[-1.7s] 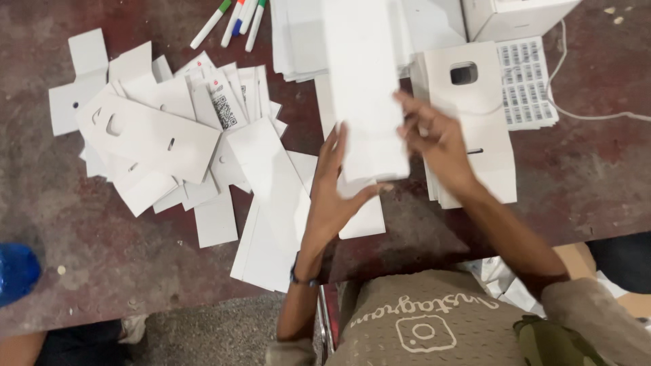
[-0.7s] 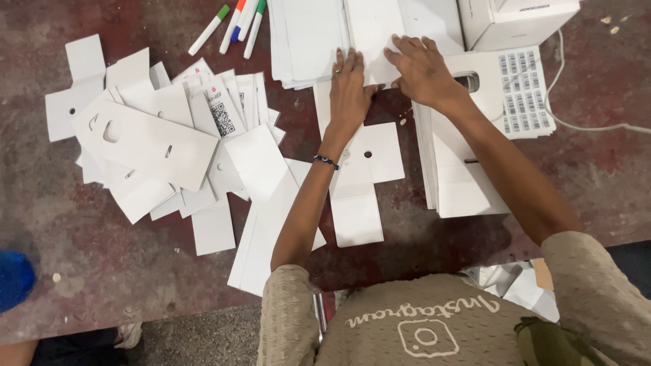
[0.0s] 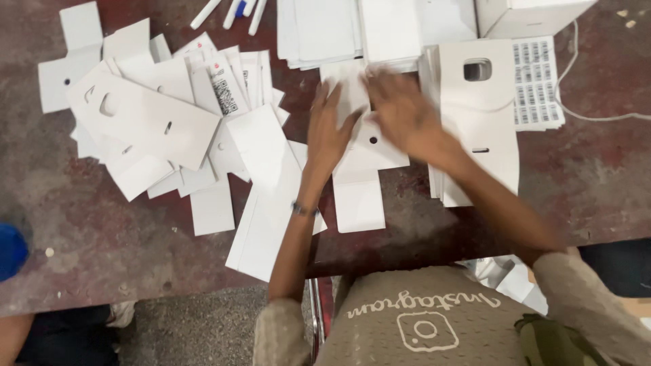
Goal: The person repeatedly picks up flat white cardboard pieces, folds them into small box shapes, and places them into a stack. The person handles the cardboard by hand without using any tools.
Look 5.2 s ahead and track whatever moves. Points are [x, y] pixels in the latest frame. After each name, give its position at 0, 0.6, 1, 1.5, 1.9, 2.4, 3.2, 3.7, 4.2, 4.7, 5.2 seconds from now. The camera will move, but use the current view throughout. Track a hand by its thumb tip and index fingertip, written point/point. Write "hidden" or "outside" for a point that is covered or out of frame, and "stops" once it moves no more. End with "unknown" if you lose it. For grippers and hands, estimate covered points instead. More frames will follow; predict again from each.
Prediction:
long white cardboard strip: [272, 171] [276, 179] [280, 175] [323, 95] [397, 20] [394, 14] [393, 7] [394, 28] [394, 28] [394, 28] hidden
long white cardboard strip: [264, 234] [264, 234] [264, 234] [264, 234] [264, 234] [264, 234] [264, 234] [264, 234] [275, 230] [315, 182] [419, 30]
left hand: [359, 111]/[337, 85] [266, 211]/[247, 195] [271, 200]/[255, 183] [318, 152]/[297, 115] [395, 64]/[373, 31] [394, 85]/[377, 47] [394, 58]/[377, 21] [295, 194]/[269, 180] [293, 238]/[250, 234] [280, 197]/[269, 178] [388, 67]/[378, 31]
right hand: [367, 122]/[366, 78] [317, 237]/[304, 193] [320, 244]/[303, 194] [365, 185]/[340, 144] [420, 90]/[411, 54] [414, 84]/[405, 44] [412, 59]/[406, 22] [361, 137]/[350, 107] [326, 275]/[309, 237] [351, 240]/[315, 207] [422, 98]/[409, 60]

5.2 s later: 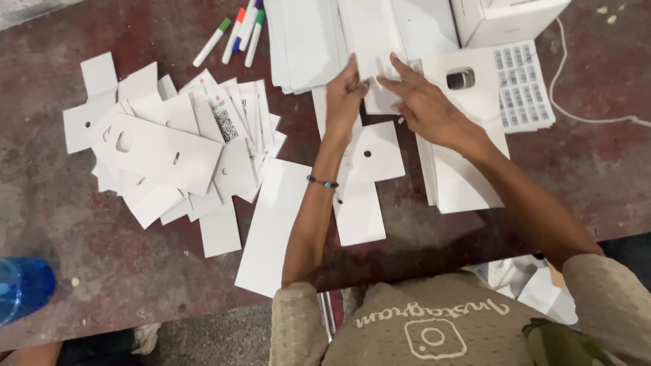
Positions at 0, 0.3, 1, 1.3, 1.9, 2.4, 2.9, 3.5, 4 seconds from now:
long white cardboard strip: [370, 49] [378, 35] [367, 25] [365, 23] [355, 30] [359, 43] [359, 43] hidden hidden
long white cardboard strip: [273, 226] [273, 226] [273, 226] [273, 226] [273, 226] [276, 213] [278, 183] [363, 33] [364, 21]
left hand: [364, 83]/[352, 52] [374, 97]/[359, 64] [355, 96]/[357, 79] [353, 87]/[354, 61] [359, 107]/[348, 75] [284, 252]/[235, 241] [252, 223]/[246, 207] [355, 77]/[344, 57] [378, 86]/[358, 47]
right hand: [395, 108]/[378, 75] [395, 112]/[376, 65] [394, 82]/[366, 47] [386, 83]/[365, 45] [381, 68]/[367, 49] [338, 217]/[315, 194] [333, 232]/[305, 196] [397, 97]/[382, 66] [399, 77]/[383, 52]

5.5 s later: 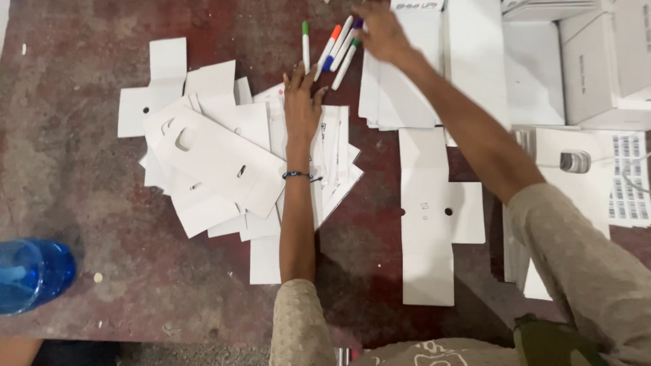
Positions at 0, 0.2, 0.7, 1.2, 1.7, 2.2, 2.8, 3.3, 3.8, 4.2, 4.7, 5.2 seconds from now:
marker with light green cap: [305, 46] [305, 46] [305, 46] [305, 46] [309, 50] [321, 52] [326, 54] [325, 52] [327, 69] stops
marker with orange cap: [328, 51] [328, 51] [328, 51] [319, 54] [316, 52] [328, 56] [332, 57] [332, 55] [334, 71] stops
marker with blue cap: [338, 44] [338, 44] [330, 67] [344, 44] [327, 61] [335, 61] [337, 59] [338, 52] [340, 68] stops
marker with purple cap: [346, 45] [342, 53] [348, 71] [348, 71] [341, 67] [343, 59] [344, 54] [345, 50] [347, 69] stops
marker with dark green cap: [345, 64] [345, 64] [345, 64] [345, 64] [354, 69] [350, 56] [350, 54] [350, 49] [353, 70] stops
white card with window and slot: [218, 159] [218, 159] [218, 159] [218, 159] [218, 159] [218, 159] [218, 159] [218, 159] [218, 159] [218, 159] [220, 168] [357, 159]
left hand: [321, 89]/[314, 65] [317, 85]/[316, 69] [310, 85]/[312, 72] [313, 87]/[317, 67] [323, 86]/[318, 69] [329, 93]/[328, 73] [319, 93]/[329, 70] [320, 90]/[329, 71] [293, 97]/[298, 72] [269, 207]/[237, 191] [275, 238]/[244, 220] [370, 242]/[351, 212]
right hand: [352, 35]/[353, 7] [351, 38]/[345, 27] [343, 52]/[337, 49] [348, 56]/[352, 45] [352, 98]/[352, 36] [349, 98]/[356, 44] [342, 92]/[348, 65] [347, 82]/[339, 61] [325, 126]/[322, 100] [288, 176]/[281, 153] [287, 193]/[286, 171] [403, 183]/[412, 150]

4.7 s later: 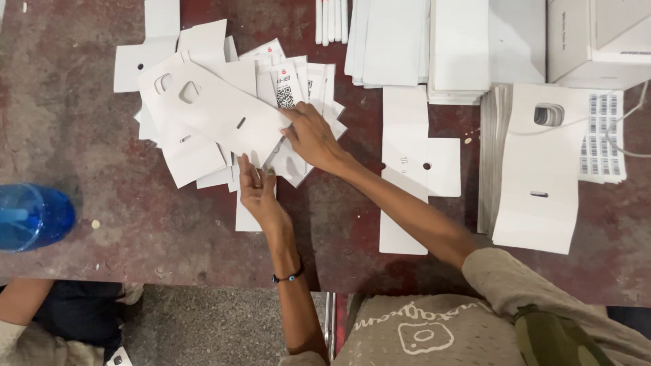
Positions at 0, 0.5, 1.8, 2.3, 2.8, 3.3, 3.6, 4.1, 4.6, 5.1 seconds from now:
white card with window and slot: [221, 110] [346, 90] [552, 158] [548, 156] [544, 150] stops
white card with window and slot: [183, 132] [183, 132] [183, 132] [183, 132] [183, 132] [193, 114] [255, 121] [296, 140] [302, 142] [315, 138]
white T-shaped card with hole: hidden hidden hidden hidden hidden hidden [178, 98] [184, 74] [241, 105] [252, 112]
white T-shaped card with hole: [155, 62] [155, 62] [155, 62] [155, 62] [155, 62] [155, 62] [155, 62] [173, 56] [195, 67] [195, 67]
left hand: [271, 172]/[243, 155] [355, 160]/[337, 131] [525, 258]/[512, 198] [522, 256]/[506, 194] [280, 157]/[257, 139] [174, 81]/[163, 90] [249, 92]/[235, 96] [208, 88]/[171, 76] [255, 157]/[240, 133] [315, 180]/[297, 161]
right hand: [283, 131]/[282, 110] [388, 108]/[396, 71] [584, 202]/[600, 178] [570, 190]/[606, 164] [388, 183]/[394, 142] [341, 196]/[335, 164] [332, 194]/[327, 166] [332, 198]/[329, 166] [328, 203]/[325, 170] [347, 201]/[340, 166]

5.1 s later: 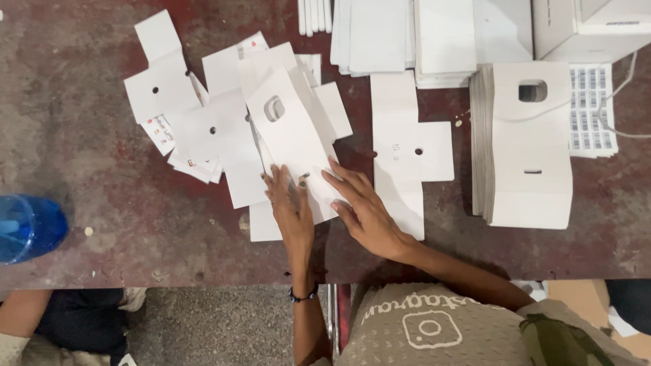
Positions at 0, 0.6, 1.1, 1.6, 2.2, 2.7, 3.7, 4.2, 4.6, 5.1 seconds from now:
white card with window and slot: [295, 147] [391, 126] [535, 133] [524, 133] [529, 145] [529, 145] hidden hidden hidden hidden
white card with window and slot: hidden [303, 140] [303, 140] [303, 140] [303, 140] [308, 147] [539, 127] [528, 136] [534, 141] [534, 141]
left hand: [302, 186]/[283, 168] [375, 176]/[344, 146] [511, 173]/[487, 130] [507, 170]/[481, 130] [315, 180]/[289, 161] [305, 190]/[302, 187] [516, 206]/[511, 161] [511, 213]/[512, 165] [482, 194]/[469, 151] [307, 193]/[282, 174]
right hand: [334, 207]/[323, 172] [448, 199]/[456, 164] [533, 194]/[565, 162] [525, 182]/[557, 150] [360, 210]/[360, 164] [348, 203]/[346, 165] [563, 192]/[578, 169] [526, 199]/[551, 172] [514, 186]/[542, 157] [348, 218]/[344, 180]

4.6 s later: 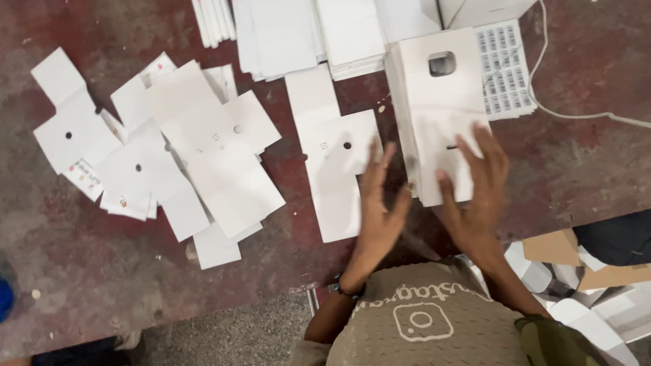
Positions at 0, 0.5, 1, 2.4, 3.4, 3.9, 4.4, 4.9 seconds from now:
white T-shaped card with hole: [218, 139] [218, 139] [215, 143] [324, 142] [333, 149] [332, 151] stops
left hand: [412, 185]/[389, 144] [244, 217]/[214, 203] [259, 211]/[240, 197] [335, 218]/[312, 192] [333, 213]/[314, 188] [335, 211]/[314, 187] [279, 213]/[250, 198] [265, 225]/[236, 209]
right hand: [439, 172]/[457, 138] [288, 235]/[276, 196] [284, 227]/[268, 196] [350, 205]/[351, 169] [358, 213]/[357, 183] [357, 215]/[356, 188] [318, 222]/[309, 190] [276, 242]/[257, 207]

